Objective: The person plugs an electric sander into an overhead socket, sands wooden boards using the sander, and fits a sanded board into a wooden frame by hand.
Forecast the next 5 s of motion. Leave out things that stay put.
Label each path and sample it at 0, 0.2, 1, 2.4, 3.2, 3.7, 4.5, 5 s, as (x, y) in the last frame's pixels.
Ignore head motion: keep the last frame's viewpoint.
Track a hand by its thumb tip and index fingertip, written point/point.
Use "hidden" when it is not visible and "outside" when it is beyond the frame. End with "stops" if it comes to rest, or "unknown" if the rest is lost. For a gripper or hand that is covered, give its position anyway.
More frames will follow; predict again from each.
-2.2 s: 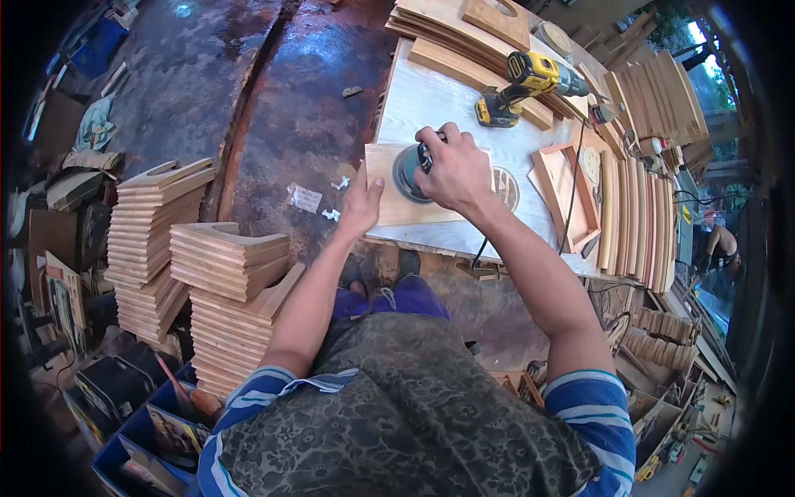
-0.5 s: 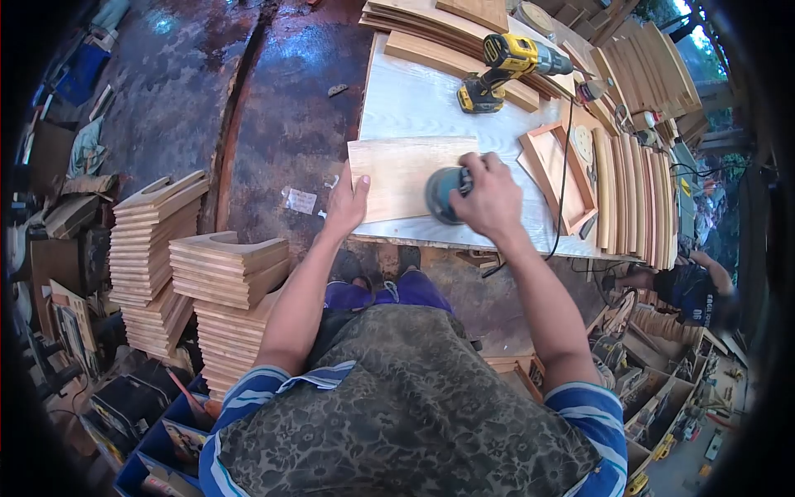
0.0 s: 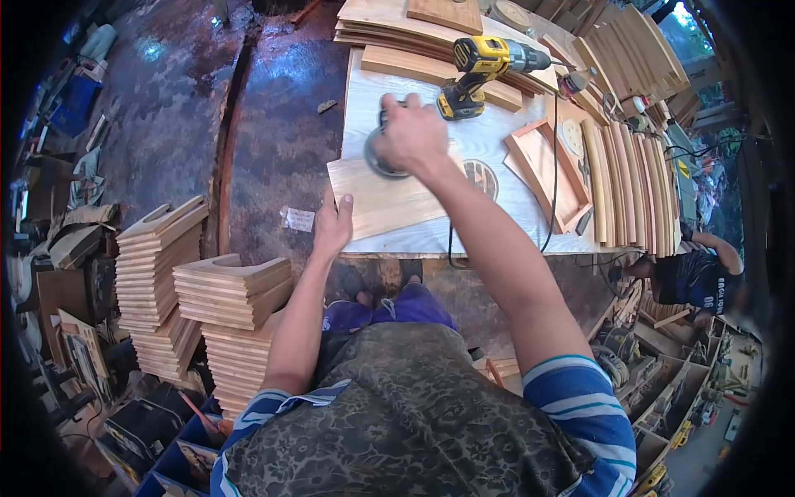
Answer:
teal electric orbital sander: (389, 149) (441, 149) (392, 198) (504, 268) (427, 171) (438, 166) (429, 216) (433, 217)
light rectangular wooden board: (397, 193) (401, 191) (400, 187) (370, 191) (379, 196) stops
left hand: (348, 193)/(338, 180) (350, 193)/(341, 179) (348, 195)/(324, 174) (393, 182)/(378, 145) (388, 165)/(377, 144) (392, 163)/(384, 141) unknown
right hand: (387, 135)/(390, 108) (446, 134)/(455, 107) (392, 195)/(392, 165) (509, 276)/(512, 241) (431, 166)/(431, 140) (441, 161)/(443, 134) (436, 220)/(433, 191) (441, 225)/(441, 197)

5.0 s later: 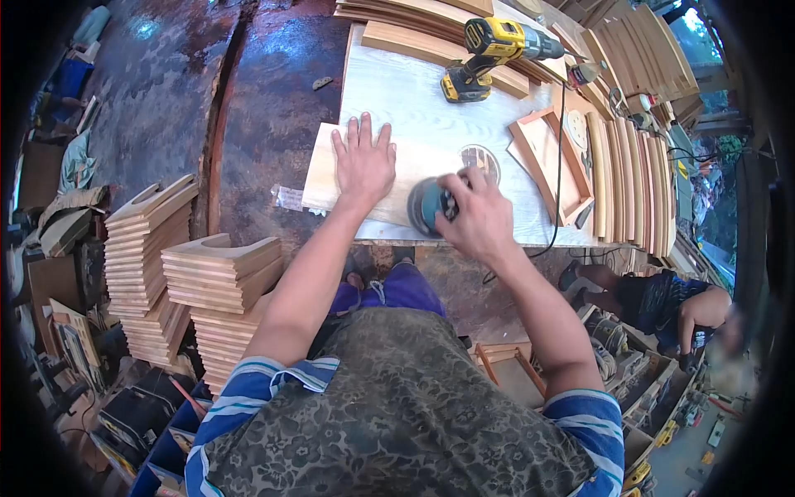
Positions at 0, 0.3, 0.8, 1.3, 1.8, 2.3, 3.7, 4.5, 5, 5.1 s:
teal electric orbital sander: (435, 205) (444, 146) (424, 147) (420, 159) (424, 138) (417, 182) (397, 163) (588, 255) (461, 221) (446, 200)
light rectangular wooden board: (380, 178) (382, 175) (384, 164) (385, 160) (376, 170) (378, 172) (381, 152) (401, 189) (381, 206) (378, 207)
left hand: (391, 145)/(383, 123) (389, 144)/(381, 121) (333, 164)/(323, 168) (332, 164)/(326, 172) (319, 177)/(321, 183) (322, 178)/(320, 181) (316, 163)/(330, 165) (347, 207)/(348, 194) (303, 197)/(288, 178) (341, 187)/(325, 176)
right hand: (443, 214)/(444, 185) (454, 139)/(457, 114) (430, 139)/(430, 111) (428, 151)/(427, 123) (426, 126)/(432, 98) (424, 180)/(428, 149) (404, 154)/(404, 125) (601, 268)/(621, 224) (473, 219)/(477, 180) (456, 200)/(455, 164)

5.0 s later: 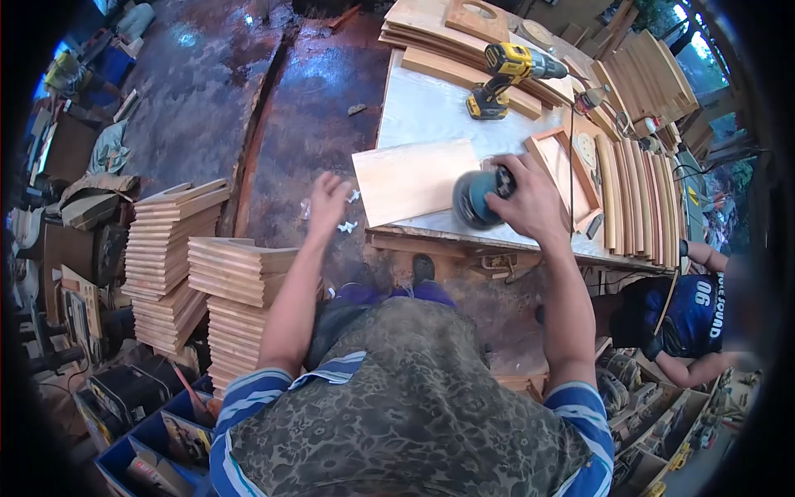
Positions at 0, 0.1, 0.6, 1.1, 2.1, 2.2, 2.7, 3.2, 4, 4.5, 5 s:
teal electric orbital sander: (482, 196) (470, 183) (458, 151) (399, 134) (473, 170) (474, 153) (467, 189) (520, 233) (627, 274) (648, 229) (616, 139)
light rectangular wooden board: (416, 181) (414, 182) (428, 175) (431, 177) (435, 179) (437, 177) (435, 171) (419, 170) (413, 140) (409, 144) (417, 157)
left hand: (343, 184)/(331, 169) (379, 176)/(365, 170) (397, 174)/(370, 153) (407, 185)/(374, 150) (409, 182)/(383, 152) (410, 182)/(383, 152) (410, 178)/(384, 148) (369, 149)/(359, 151) (376, 163)/(343, 155) (377, 149)/(347, 143) (384, 183)/(359, 167)
right hand: (492, 194)/(495, 162) (478, 183)/(478, 153) (463, 144)/(462, 121) (399, 125)/(398, 100) (474, 170)/(476, 147) (475, 150)/(478, 128) (466, 199)/(467, 172) (523, 248)/(531, 218) (628, 288)/(643, 270) (652, 240)/(666, 223) (622, 137)/(626, 119)

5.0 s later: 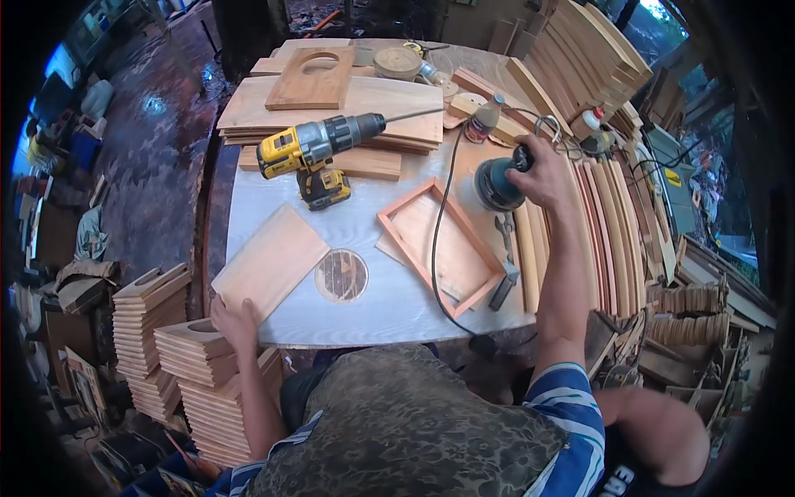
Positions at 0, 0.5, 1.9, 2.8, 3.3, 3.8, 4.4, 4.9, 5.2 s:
teal electric orbital sander: (503, 179) (487, 162) (473, 156) (473, 157) (478, 160) (477, 159) (480, 170) stops
light rectangular wooden board: (270, 265) (270, 267) (270, 267) (270, 267) (270, 267) (270, 267) (270, 267) (292, 307) (289, 305)
rectangular wooden frame: (441, 247) (441, 247) (441, 247) (441, 243) (425, 261) (303, 303) (260, 269) (282, 312) (282, 309)
left hand: (240, 301)/(215, 292) (498, 375)/(538, 328) (445, 295)/(460, 285) (432, 285)/(441, 268) (425, 306)/(428, 297) (339, 344)/(330, 332) (254, 311)/(218, 298) (257, 351)/(227, 306) (245, 347)/(234, 322)
right hand: (512, 173)/(517, 141) (495, 153)/(499, 127) (476, 147)/(474, 122) (476, 150)/(474, 123) (480, 152)/(477, 128) (476, 151)/(478, 120) (307, 252)/(317, 227) (324, 354)/(343, 312) (339, 346)/(337, 317)

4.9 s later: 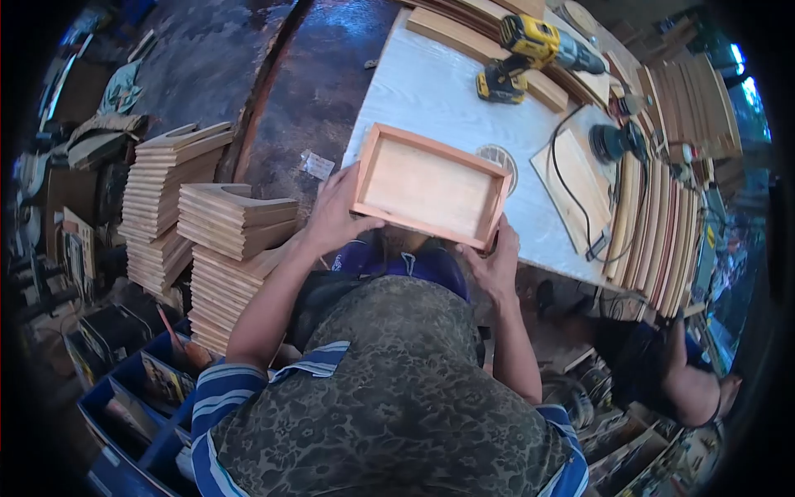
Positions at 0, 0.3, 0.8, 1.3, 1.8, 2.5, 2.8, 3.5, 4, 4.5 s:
light rectangular wooden board: (430, 186) (425, 183) (429, 184) (429, 179) (426, 177) (432, 184) (433, 186) (428, 187) (390, 203) (390, 203)
rectangular wooden frame: (431, 186) (432, 187) (438, 194) (432, 184) (423, 180) (436, 188) (437, 189) (430, 187) (386, 203) (386, 203)
left hand: (377, 224)/(359, 160) (353, 217)/(358, 181) (347, 206)/(352, 165) (346, 203)/(346, 184) (344, 202)/(344, 188) (345, 201)/(347, 190) (345, 200)/(347, 189) (345, 200)/(345, 189) (354, 213)/(354, 190) (245, 304)/(233, 299)
right hand: (460, 246)/(497, 209) (470, 243)/(487, 212) (477, 247)/(486, 222) (475, 240)/(495, 215) (478, 236)/(487, 218) (480, 238)/(487, 220) (481, 238)/(488, 220) (479, 238)/(485, 221) (496, 249)/(520, 225) (439, 210)/(457, 196)

